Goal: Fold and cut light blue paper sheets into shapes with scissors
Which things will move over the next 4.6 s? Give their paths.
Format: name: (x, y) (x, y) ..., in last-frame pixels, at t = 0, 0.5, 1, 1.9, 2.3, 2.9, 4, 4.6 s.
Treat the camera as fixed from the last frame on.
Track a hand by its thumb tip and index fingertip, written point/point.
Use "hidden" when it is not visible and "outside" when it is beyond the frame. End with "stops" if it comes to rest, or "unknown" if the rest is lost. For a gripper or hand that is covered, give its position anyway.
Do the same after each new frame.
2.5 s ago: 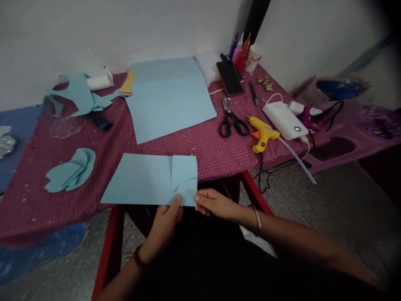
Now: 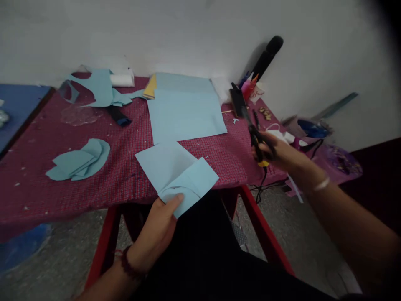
black-handled scissors: (256, 136) (232, 218) (226, 215) (225, 215) stops
light blue paper strip: (177, 174) (178, 173) (181, 174) (184, 174) (187, 174) (192, 176) (192, 175) (197, 175)
light blue paper petal template: (182, 200) (191, 199) (192, 200) (193, 200) (194, 201) (198, 205) stops
left hand: (185, 193)/(184, 180) (194, 193)/(193, 187) (196, 194)/(197, 189) (197, 196)/(200, 193) (200, 198)/(201, 195) (204, 204)/(206, 197) (202, 202)/(203, 198) (203, 204)/(205, 200)
right hand: (259, 142)/(253, 139) (248, 240)/(221, 210) (234, 231)/(214, 205) (231, 231)/(214, 208) (233, 233)/(216, 212) (236, 235)/(216, 211) (233, 233)/(214, 213) (234, 238)/(217, 216)

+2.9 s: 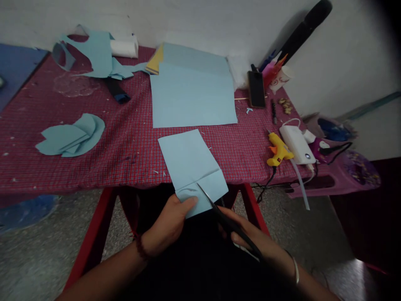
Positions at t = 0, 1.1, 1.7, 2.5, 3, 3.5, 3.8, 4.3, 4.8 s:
black-handled scissors: (224, 218) (222, 217) (221, 218) (220, 218) (217, 217) (217, 217) (219, 216) (221, 214) (218, 211)
light blue paper strip: (192, 168) (192, 167) (197, 167) (204, 171) (206, 172) stops
light blue paper petal template: (194, 200) (194, 199) (194, 200) (196, 208) (196, 209) (195, 210) (193, 212) (194, 217) (193, 217)
left hand: (200, 200)/(203, 192) (198, 198)/(200, 193) (199, 200)/(202, 196) (201, 208)/(206, 201) (201, 210)/(207, 205) (198, 213)/(202, 210) (195, 216)/(198, 215) (195, 222)/(198, 222) (193, 221)/(195, 221)
right hand: (231, 239)/(213, 208) (228, 236)/(211, 209) (229, 240)/(213, 213) (231, 243)/(212, 213) (225, 241)/(207, 213) (225, 241)/(209, 212) (228, 239)/(212, 211) (228, 237)/(209, 208) (226, 228)/(207, 205)

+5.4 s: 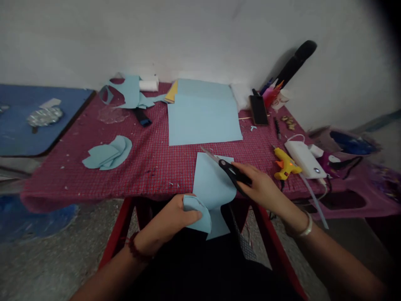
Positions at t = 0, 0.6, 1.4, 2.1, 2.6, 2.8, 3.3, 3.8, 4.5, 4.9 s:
black-handled scissors: (227, 168) (236, 170) (224, 165) (237, 247) (237, 252) (233, 249) (226, 238) (229, 245) (235, 242) (236, 244)
light blue paper petal template: (199, 214) (196, 200) (193, 210) (195, 218) (197, 218) (196, 214) (194, 212) (194, 212) (199, 215) (200, 216)
folded light blue paper petal: (197, 209) (198, 195) (193, 201) (194, 211) (196, 211) (195, 207) (194, 205) (194, 205) (200, 209) (201, 210)
left hand: (202, 217)/(201, 215) (202, 199)/(200, 194) (197, 203)/(191, 195) (200, 211)/(194, 202) (201, 209)/(196, 201) (200, 205)/(195, 199) (199, 203)/(195, 198) (200, 203)/(196, 199) (206, 209)/(202, 206) (207, 210)/(204, 207)
right hand: (235, 182)/(229, 165) (203, 202)/(207, 205) (236, 174)/(227, 163) (242, 286)/(211, 218) (248, 291)/(207, 223) (248, 291)/(205, 223) (229, 266)/(207, 215) (234, 272)/(208, 220) (239, 268)/(219, 217) (240, 269)/(215, 215)

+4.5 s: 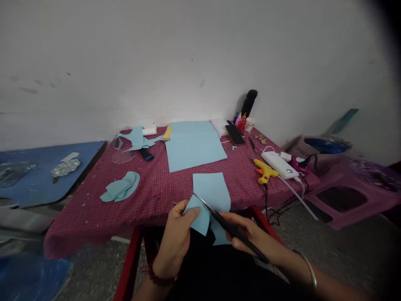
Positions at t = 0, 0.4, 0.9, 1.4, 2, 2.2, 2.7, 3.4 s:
black-handled scissors: (223, 223) (222, 223) (223, 223) (231, 221) (228, 222) (228, 221) (229, 221) (241, 167)
light blue paper petal template: (198, 215) (200, 216) (200, 219) (201, 220) (205, 223) (205, 223) (206, 224) (194, 198)
folded light blue paper petal: (198, 210) (200, 211) (200, 214) (201, 215) (205, 219) (206, 219) (207, 220) (192, 195)
left hand: (202, 208)/(200, 208) (204, 210)/(202, 209) (205, 212)/(203, 210) (205, 214)/(204, 210) (209, 218)/(208, 215) (209, 218)/(208, 214) (210, 218)/(209, 214) (185, 194)/(189, 190)
right hand: (231, 245)/(214, 214) (230, 242)/(210, 213) (232, 244)/(213, 218) (241, 243)/(223, 217) (239, 244)/(220, 221) (239, 245)/(220, 220) (239, 245)/(222, 222) (227, 186)/(221, 180)

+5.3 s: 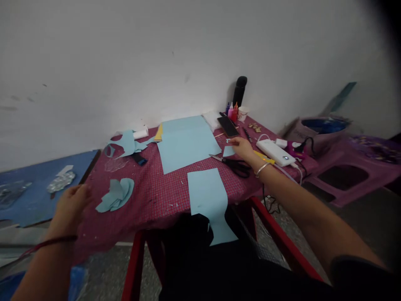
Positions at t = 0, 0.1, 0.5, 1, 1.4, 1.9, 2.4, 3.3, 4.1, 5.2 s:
light blue paper strip: (209, 198) (209, 198) (215, 196) (211, 184) (194, 179) (202, 182) (189, 186) (179, 176) stops
right hand: (232, 147)/(227, 143) (233, 150)/(227, 146) (228, 165)/(224, 158) (227, 169)/(222, 156) (217, 180)/(206, 169) (222, 176)/(214, 178) (215, 171)/(209, 166) (191, 209)/(179, 201) (181, 197)/(176, 197) (182, 199)/(175, 197)

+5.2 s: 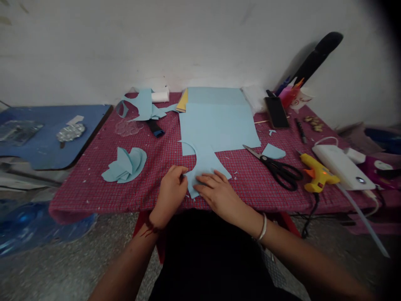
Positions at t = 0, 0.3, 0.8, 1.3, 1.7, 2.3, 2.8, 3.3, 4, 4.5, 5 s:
light blue paper strip: (205, 169) (205, 169) (204, 169) (206, 166) (196, 157) (195, 160) (193, 169) (191, 167) (196, 165) (195, 165) (193, 167)
light blue paper petal template: (273, 151) (273, 151) (273, 151) (269, 152) (271, 152) (284, 137) (234, 171) (204, 175) (210, 188) (209, 188) (206, 189)
left hand: (183, 178)/(190, 172) (183, 180)/(189, 180) (183, 192)/(190, 180) (186, 196)/(203, 194) (209, 183)/(205, 184) (187, 188)/(189, 191) (207, 201)/(206, 199) (202, 174)/(196, 177) (213, 185)/(209, 178) (208, 186)/(206, 182) (203, 202)/(210, 186)
right hand: (201, 193)/(192, 189) (200, 199)/(191, 190) (211, 214)/(207, 187) (265, 155)/(255, 149) (277, 155)/(268, 150) (289, 138)/(289, 138) (246, 179)/(247, 177) (223, 202)/(213, 185) (230, 202)/(226, 185) (230, 193)/(225, 194) (225, 200)/(215, 191)

